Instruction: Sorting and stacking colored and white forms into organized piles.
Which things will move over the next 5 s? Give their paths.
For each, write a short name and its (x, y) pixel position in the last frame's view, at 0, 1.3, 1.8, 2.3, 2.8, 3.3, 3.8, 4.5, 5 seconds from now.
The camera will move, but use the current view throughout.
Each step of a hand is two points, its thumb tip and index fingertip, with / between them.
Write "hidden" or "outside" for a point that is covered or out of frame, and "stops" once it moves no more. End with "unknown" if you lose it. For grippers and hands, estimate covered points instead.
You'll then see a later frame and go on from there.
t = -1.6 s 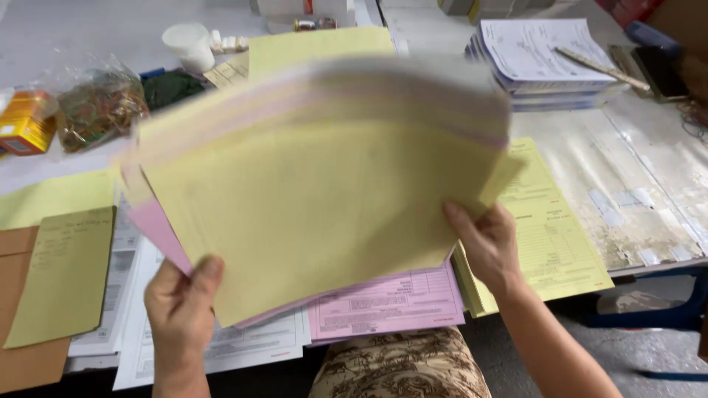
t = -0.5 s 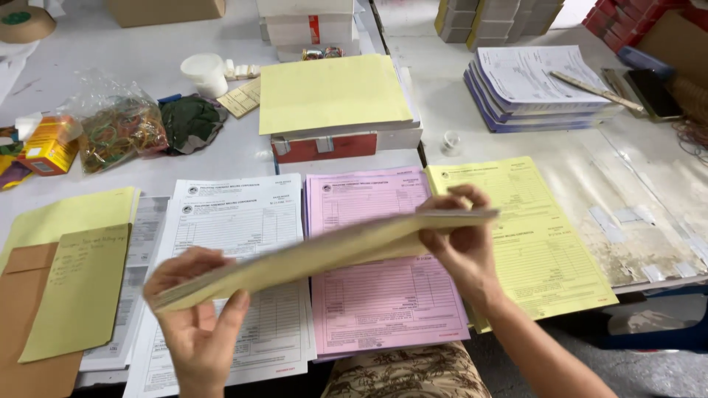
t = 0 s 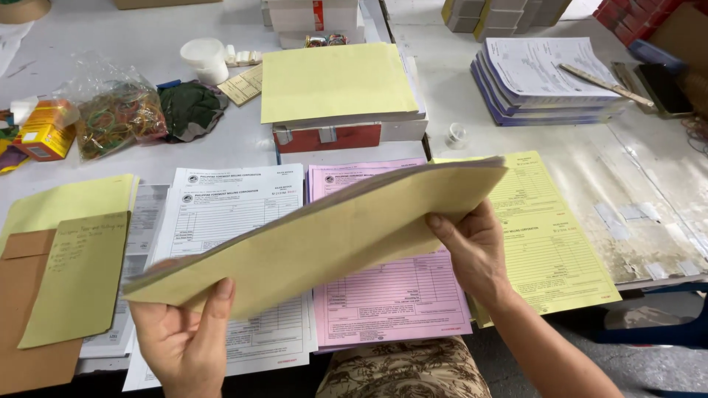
yellow-backed stack of collated forms: (321, 238) (337, 73) (339, 81) stops
left hand: (226, 284)/(189, 258) (282, 89)/(274, 64) (285, 100)/(285, 88) (284, 103)/(286, 91) (309, 112)/(304, 98) (322, 132)/(320, 115) (313, 133)/(310, 112) (286, 85)/(282, 87) (289, 138)/(287, 113)
right hand: (434, 225)/(439, 200) (397, 84)/(394, 64) (398, 90)/(391, 80) (395, 92)/(390, 86) (395, 93)/(390, 84) (405, 87)/(407, 80) (407, 89)/(407, 82) (393, 100)/(402, 74) (401, 130)/(402, 99)

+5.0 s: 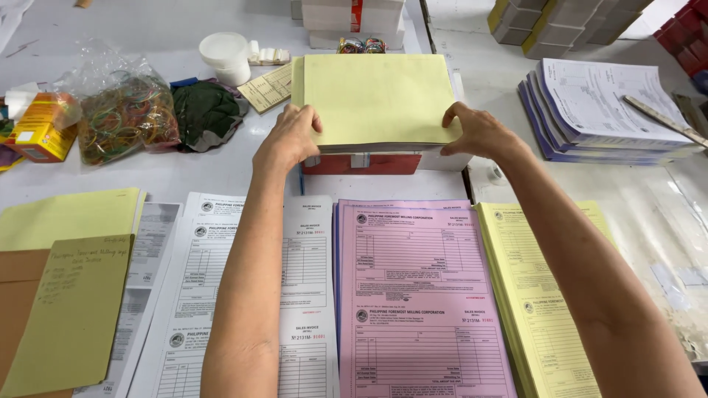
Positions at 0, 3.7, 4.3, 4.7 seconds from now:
left hand: (316, 159)/(317, 131) (364, 158)/(355, 138) (358, 157)/(353, 133) (328, 162)/(336, 141)

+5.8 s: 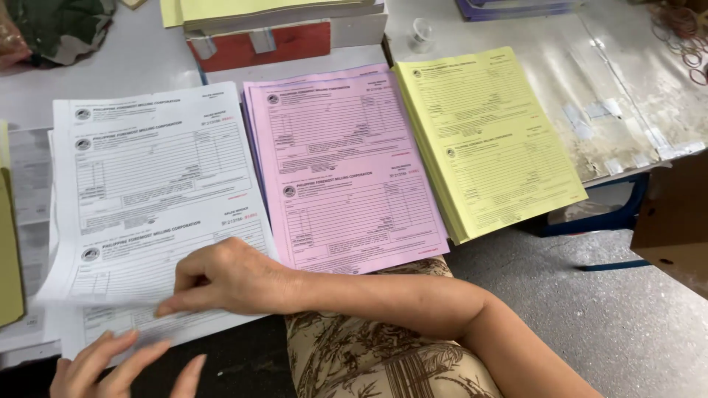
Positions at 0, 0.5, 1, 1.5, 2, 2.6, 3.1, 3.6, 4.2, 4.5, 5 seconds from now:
white invoice form: (160, 210) (252, 211) (348, 166) (504, 22) (516, 113) (527, 126) (512, 102) (479, 23) (363, 112) (437, 121) (529, 132)
white invoice form: hidden (94, 264) (94, 264) (166, 208) (312, 179) (311, 185) (307, 220) (316, 209) hidden hidden hidden
white invoice form: hidden hidden hidden hidden (151, 220) (151, 220) (151, 220) (151, 220) (158, 185) (149, 182) (205, 196)
pink invoice form: (345, 171) (345, 171) (345, 171) (429, 147) (478, 190) (490, 199) (459, 179) hidden hidden hidden hidden
yellow invoice form: (489, 142) (489, 142) (489, 142) (489, 142) (489, 142) (489, 142) (459, 124) outside hidden hidden hidden
left hand: (179, 366)/(150, 350) (166, 352)/(163, 322) unknown
right hand: (172, 310)/(192, 301) (342, 305)/(329, 295) (379, 263)/(383, 257) (579, 132)/(620, 102) (543, 199)/(535, 188) (551, 220)/(549, 209) (545, 198)/(545, 193) (478, 135)/(440, 117) (421, 181)/(415, 144) (653, 169)/(668, 166) (537, 226)/(540, 216)

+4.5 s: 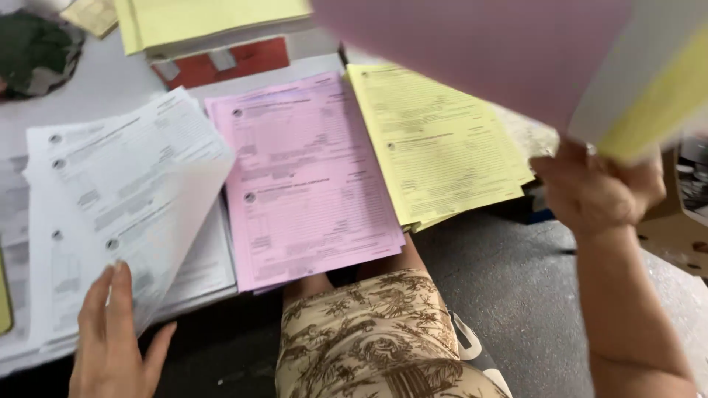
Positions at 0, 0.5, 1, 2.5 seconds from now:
white invoice form: (381, 125) (472, 128) hidden (292, 165)
white invoice form: (138, 199) (190, 208) (195, 199) hidden
left hand: (171, 333)/(131, 271) (173, 328)/(160, 316) (174, 322)/(167, 312) (159, 346)/(131, 322)
right hand: (524, 153)/(524, 150) (490, 215)/(491, 205) unknown

